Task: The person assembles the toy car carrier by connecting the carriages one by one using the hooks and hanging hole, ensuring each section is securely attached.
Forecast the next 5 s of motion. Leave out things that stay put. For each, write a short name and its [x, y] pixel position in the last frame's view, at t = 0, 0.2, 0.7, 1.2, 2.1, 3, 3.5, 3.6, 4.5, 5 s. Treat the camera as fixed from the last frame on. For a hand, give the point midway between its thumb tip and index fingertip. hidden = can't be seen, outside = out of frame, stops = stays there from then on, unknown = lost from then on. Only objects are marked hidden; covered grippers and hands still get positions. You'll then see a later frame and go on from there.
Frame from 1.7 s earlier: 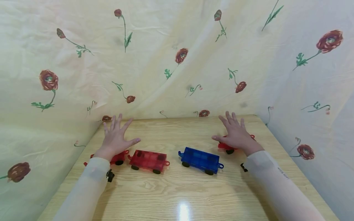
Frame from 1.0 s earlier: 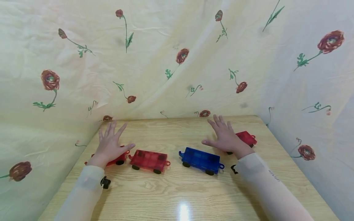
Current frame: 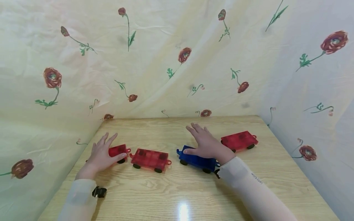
left hand: [127, 143] [127, 146] [127, 151] [128, 152] [125, 153] [125, 151] [127, 153] [127, 154] stops

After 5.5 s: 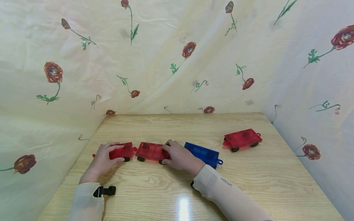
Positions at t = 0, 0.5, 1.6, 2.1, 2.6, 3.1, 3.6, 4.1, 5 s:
left hand: [130, 152] [130, 152] [140, 145] [156, 147] [170, 153] [172, 156] [170, 155] stops
right hand: [167, 155] [167, 155] [179, 150] [192, 151] [205, 156] [208, 159] stops

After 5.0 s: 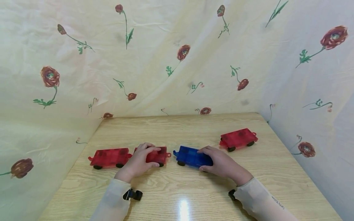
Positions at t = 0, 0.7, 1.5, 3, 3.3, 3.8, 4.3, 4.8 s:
left hand: [166, 157] [167, 157] [169, 158] [168, 160] [168, 160] [168, 161] [169, 160] [176, 155]
right hand: [203, 161] [203, 162] [202, 163] [203, 163] [203, 163] [203, 163] [206, 159] [221, 143]

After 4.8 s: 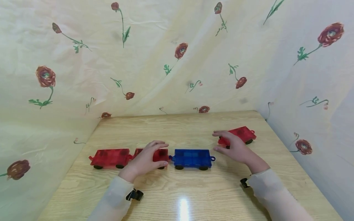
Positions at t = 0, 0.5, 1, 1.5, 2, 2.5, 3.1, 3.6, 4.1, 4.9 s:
blue toy carriage: [192, 158] [192, 158] [192, 158] [193, 158] [193, 158] [191, 158] [187, 155] stops
red toy carriage: [237, 136] [237, 136] [236, 137] [235, 139] [235, 141] [235, 144] [232, 148] [230, 150] [226, 151] [225, 150]
left hand: [174, 154] [194, 154] [205, 156] [205, 159] [205, 160] [203, 160] [199, 156] stops
right hand: [219, 142] [240, 136] [239, 140] [239, 143] [238, 146] [239, 148] [236, 151] [233, 153] [229, 153] [228, 154]

